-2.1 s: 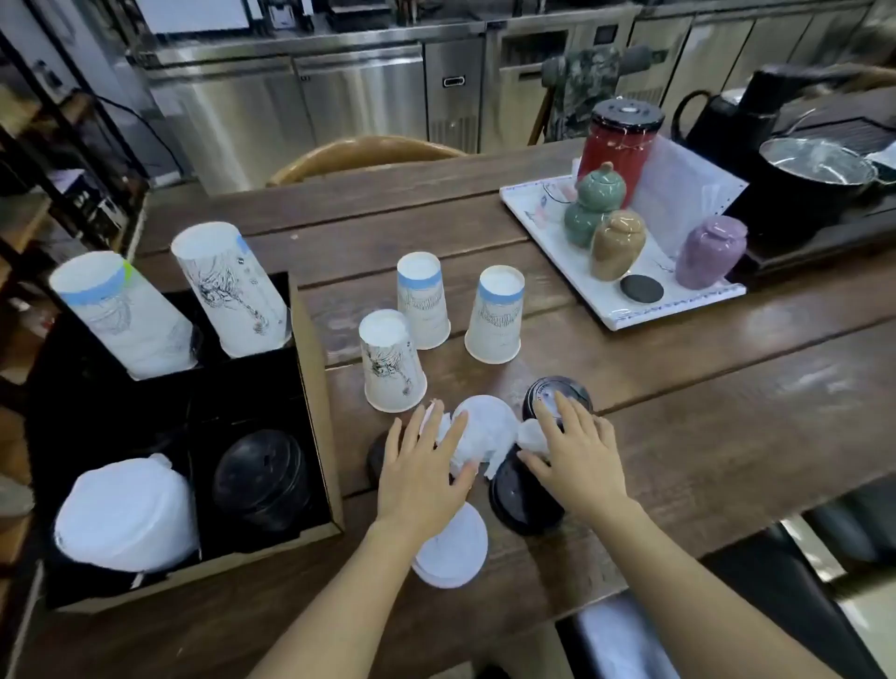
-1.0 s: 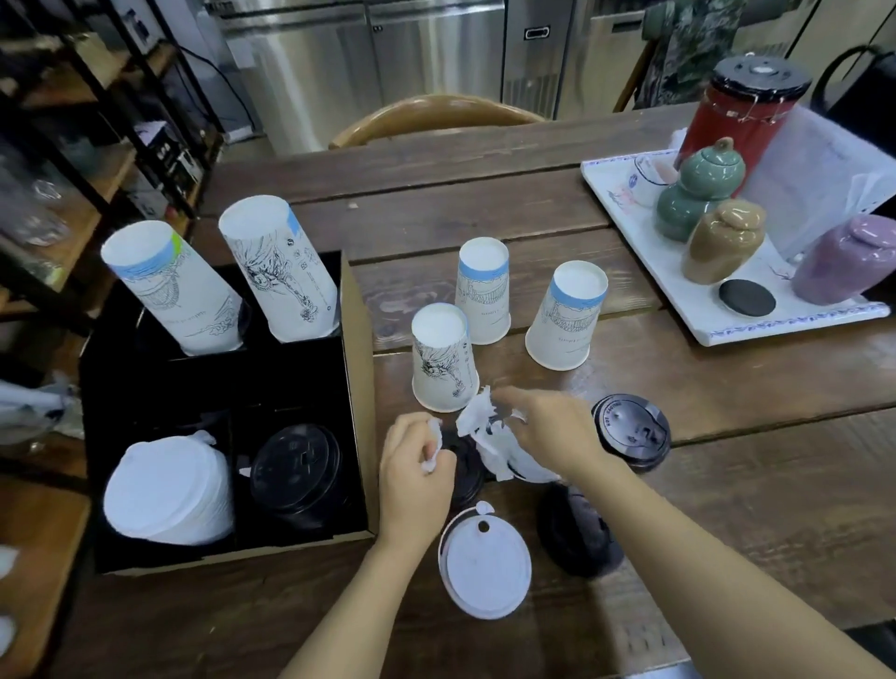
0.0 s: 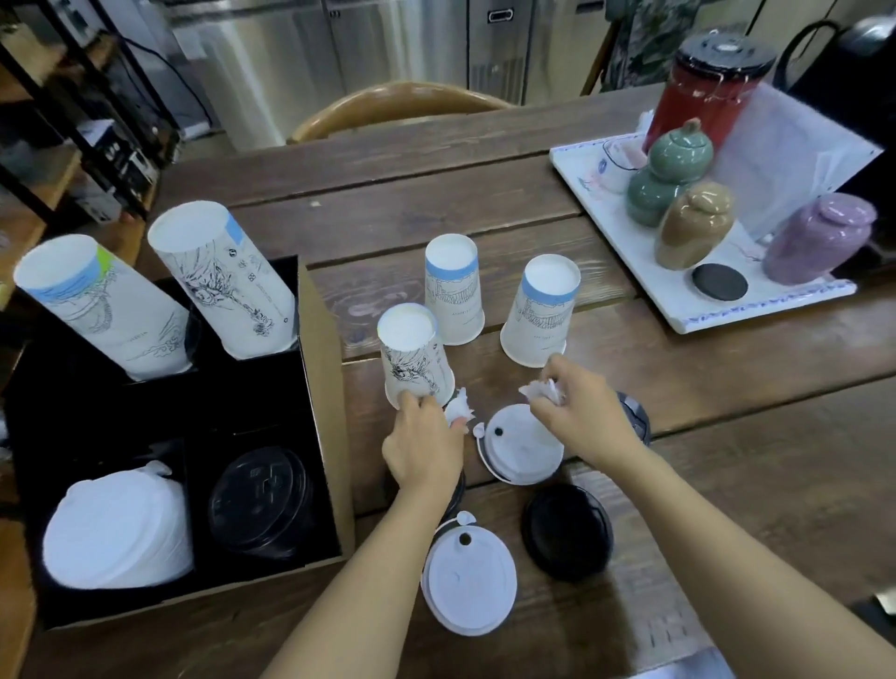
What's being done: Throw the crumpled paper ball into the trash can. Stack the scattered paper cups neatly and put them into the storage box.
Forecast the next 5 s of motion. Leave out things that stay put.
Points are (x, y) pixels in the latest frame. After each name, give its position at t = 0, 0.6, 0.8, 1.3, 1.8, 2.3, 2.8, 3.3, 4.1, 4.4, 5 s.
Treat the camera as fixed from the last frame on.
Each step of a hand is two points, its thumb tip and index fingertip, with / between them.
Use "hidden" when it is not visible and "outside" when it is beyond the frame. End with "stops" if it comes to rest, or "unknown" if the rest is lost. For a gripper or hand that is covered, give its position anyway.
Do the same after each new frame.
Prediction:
crumpled white paper: (458, 407) (354, 471) (259, 575) outside outside outside outside outside hidden hidden hidden
crumpled white paper: (540, 392) (509, 436) (432, 503) outside outside outside outside outside hidden hidden hidden
left hand: (456, 408)/(431, 403) (383, 451)/(364, 448) (297, 524)/(290, 548) outside outside outside outside outside (341, 430)/(290, 333) (420, 359)/(368, 284) (408, 321)/(399, 294)
right hand: (530, 394)/(544, 391) (494, 419)/(489, 398) (394, 477)/(399, 484) outside outside outside/(256, 657) outside outside (395, 434)/(428, 311) (412, 373)/(436, 295) (384, 326)/(394, 284)

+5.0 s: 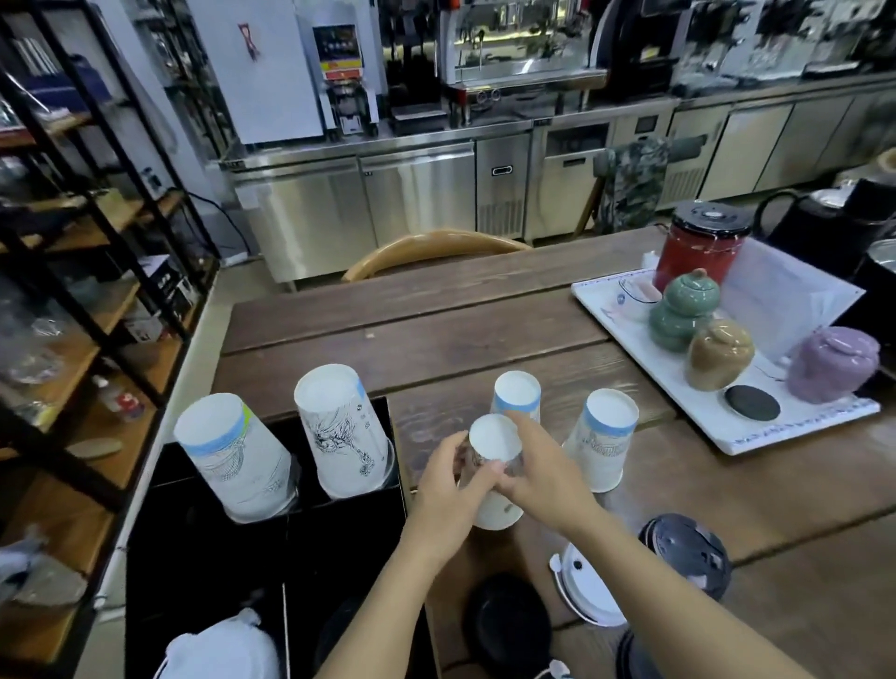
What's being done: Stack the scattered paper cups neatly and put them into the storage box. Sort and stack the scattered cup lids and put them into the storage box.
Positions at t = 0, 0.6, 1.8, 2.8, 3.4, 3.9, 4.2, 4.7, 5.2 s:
white paper cup with black drawing: (494, 469) (631, 357) (629, 399) (559, 433) (553, 329) (380, 285) (335, 384) (340, 408) (349, 427)
white paper cup with blue band: (517, 400) (517, 400) (538, 419) (555, 469) (538, 398) (367, 396) hidden hidden hidden
left hand: (504, 460)/(485, 432) (613, 337)/(598, 316) (524, 389)/(530, 381) (537, 411)/(551, 418) (509, 334)/(520, 334) (307, 315)/(323, 310) (284, 381)/(299, 373) (300, 372)/(308, 393) (492, 512)/(471, 465)
right hand: (478, 464)/(483, 423) (616, 335)/(648, 305) (615, 402)/(651, 357) (561, 474)/(557, 418) (537, 394)/(550, 327) (353, 385)/(371, 284) (327, 414)/(351, 333) (335, 429)/(356, 388) (492, 534)/(491, 491)

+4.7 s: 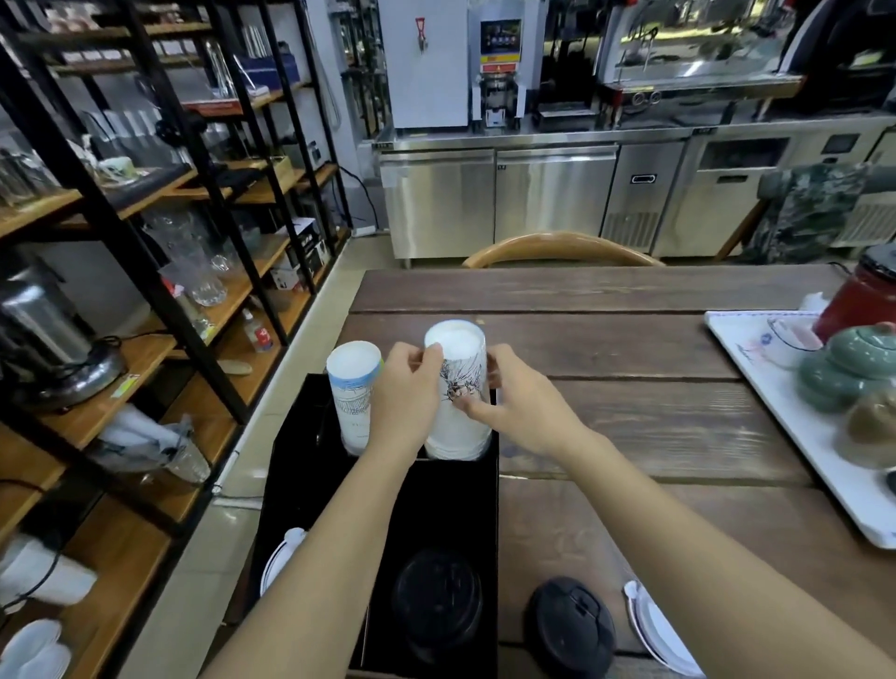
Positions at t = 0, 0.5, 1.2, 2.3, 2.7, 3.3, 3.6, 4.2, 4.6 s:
black plastic cup lid: (570, 627) (570, 627) (567, 641) outside outside outside outside outside (824, 673)
left hand: (436, 339)/(438, 360) (585, 517)/(570, 466) (579, 653)/(553, 602) outside/(708, 665) (721, 665)/(706, 657) outside/(727, 664) (741, 592)/(785, 575) (800, 638)/(753, 601) (762, 622)/(736, 666)
right hand: (455, 397)/(477, 366) (575, 540)/(580, 499) (591, 646)/(590, 594) outside outside outside outside/(882, 674) outside/(806, 644) (848, 665)/(833, 653)

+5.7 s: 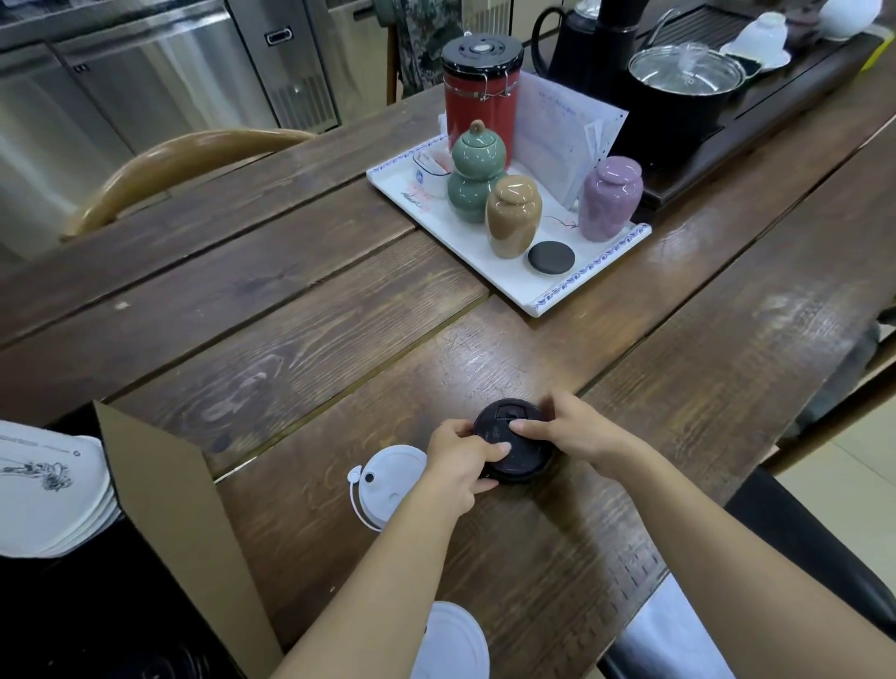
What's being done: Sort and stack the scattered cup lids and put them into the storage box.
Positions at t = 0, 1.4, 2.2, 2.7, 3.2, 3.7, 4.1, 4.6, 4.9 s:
black plastic cup lid: (512, 438) outside outside stops
white plastic cup lid: (393, 484) (393, 484) (393, 484) (397, 489) (405, 474) (423, 514) (461, 489) (471, 516) (427, 535)
white plastic cup lid: (448, 645) (448, 645) (448, 645) (448, 645) (448, 645) (448, 645) (455, 646) (425, 580) (439, 604)
left hand: (508, 446)/(488, 422) outside outside (374, 570)/(368, 514) (388, 522)/(371, 504) (392, 556)/(391, 538) outside/(415, 579) (399, 577)/(371, 542) (396, 578)/(402, 571)
right hand: (506, 422)/(527, 426) outside (132, 629)/(181, 575) (385, 548)/(399, 499) (392, 520)/(405, 490) (414, 515)/(418, 499) (463, 501)/(460, 489) (479, 517)/(480, 514) (439, 527)/(440, 528)

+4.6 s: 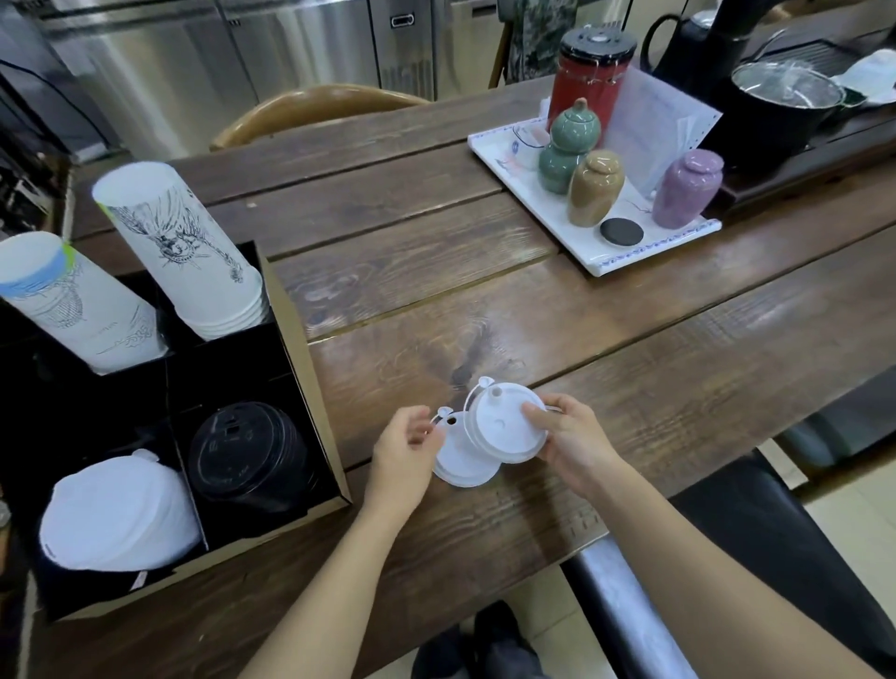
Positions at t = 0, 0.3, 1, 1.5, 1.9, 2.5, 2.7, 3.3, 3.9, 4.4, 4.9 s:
white plastic cup lid: (507, 421) (469, 424) (462, 441) (462, 447) (441, 405) (146, 425) (46, 464) (46, 523) (69, 516) (68, 520) (82, 514)
white plastic cup lid: (463, 451) (472, 469) (466, 471) hidden hidden hidden hidden hidden hidden hidden hidden
left hand: (449, 428)/(429, 405) (448, 426)/(452, 425) (437, 433)/(436, 425) (454, 449)/(437, 441) (427, 411)/(409, 398) (132, 421)/(116, 414) (26, 452)/(18, 444) (51, 526)/(30, 532) (54, 521)/(61, 531) (59, 518)/(43, 537) (64, 509)/(45, 528)
right hand: (521, 403)/(522, 404) (488, 401)/(487, 407) (477, 417)/(472, 428) (460, 421)/(464, 424) (446, 383)/(454, 373) (201, 360)/(201, 366) (108, 397)/(119, 406) (113, 455)/(135, 472) (119, 454)/(142, 468) (106, 459)/(111, 481) (94, 456)/(101, 462)

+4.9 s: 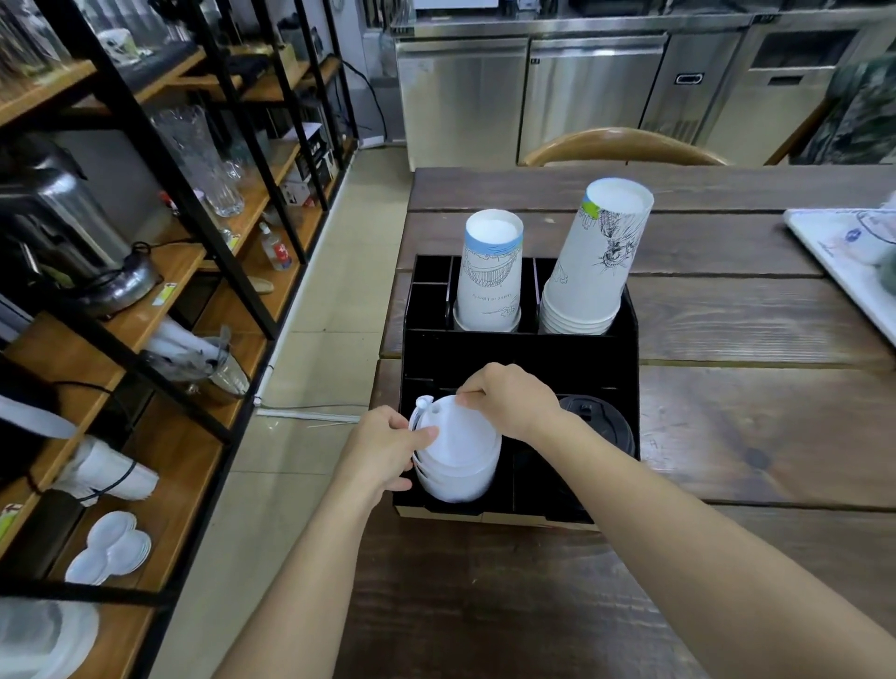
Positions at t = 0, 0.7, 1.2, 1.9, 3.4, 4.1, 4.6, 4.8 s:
black plastic cup lid: (596, 427) (596, 427) (596, 427) (596, 427) (596, 427) (595, 436) (602, 448) (596, 440)
white plastic cup lid: (456, 435) (482, 439) stops
left hand: (434, 423)/(414, 431) (620, 267)/(601, 233) (624, 208)/(590, 205) (487, 195)/(494, 192) (504, 315)/(508, 319) (572, 396)/(565, 392) (584, 416)/(568, 402) (571, 408)/(558, 399)
right hand: (461, 392)/(453, 397) (620, 306)/(635, 261) (592, 316)/(608, 242) (558, 311)/(547, 276) (570, 330)/(557, 317) (614, 412)/(623, 425) (624, 434)/(622, 458) (616, 420)/(623, 449)

